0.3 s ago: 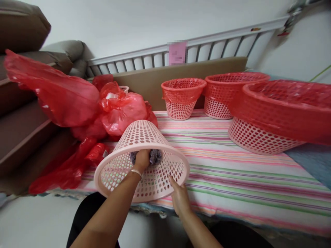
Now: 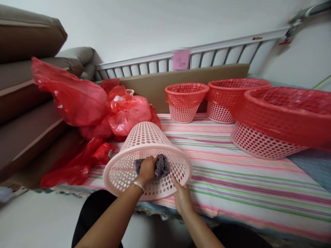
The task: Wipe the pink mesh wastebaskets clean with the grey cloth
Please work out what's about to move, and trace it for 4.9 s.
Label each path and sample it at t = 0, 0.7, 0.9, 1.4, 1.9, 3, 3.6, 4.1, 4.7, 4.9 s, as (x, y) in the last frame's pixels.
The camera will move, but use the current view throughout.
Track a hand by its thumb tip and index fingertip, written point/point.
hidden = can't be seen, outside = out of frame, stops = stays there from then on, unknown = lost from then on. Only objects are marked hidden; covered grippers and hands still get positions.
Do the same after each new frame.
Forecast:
grey cloth: (158, 166) (160, 182) (161, 182) (161, 181) (161, 182) stops
left hand: (157, 166)/(158, 165) (161, 177)/(161, 179) (160, 178)/(161, 179) (161, 177)/(162, 178) (161, 177)/(162, 179) (161, 178)/(162, 180) stops

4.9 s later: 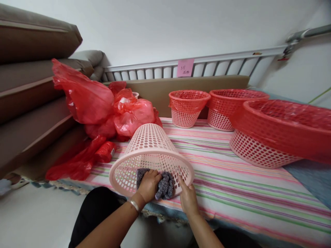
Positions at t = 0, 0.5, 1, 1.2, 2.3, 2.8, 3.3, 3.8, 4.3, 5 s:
pink mesh wastebasket: (152, 162) (152, 161) (156, 163) (156, 161) (151, 160) (152, 161) (153, 162) (154, 162) (157, 161) (145, 165)
grey cloth: (162, 184) (160, 184) (163, 185) (163, 184) (159, 164) (158, 157) (159, 159) (159, 161) (155, 160) (150, 159)
left hand: (160, 180)/(161, 181) (165, 203)/(165, 180) (159, 190)/(167, 184) (160, 189)/(166, 185) unknown

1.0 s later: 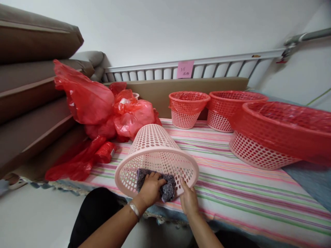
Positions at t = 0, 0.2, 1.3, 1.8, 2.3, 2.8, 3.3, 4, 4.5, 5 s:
pink mesh wastebasket: (156, 163) (155, 162) (151, 161) (152, 162) (152, 162) (153, 162) (156, 162) (145, 166) stops
grey cloth: (162, 186) (163, 184) (159, 165) (158, 158) (158, 160) (159, 161) (155, 161) (150, 160) (159, 175) (156, 171)
right hand: (180, 177)/(179, 172) (180, 181)/(180, 174) (176, 178)/(174, 174) (176, 178)/(177, 173) (175, 178)/(177, 174) (178, 175)/(179, 170) (182, 176)/(183, 171) (172, 180)/(172, 174) (173, 179)/(173, 173) (170, 179)/(170, 172)

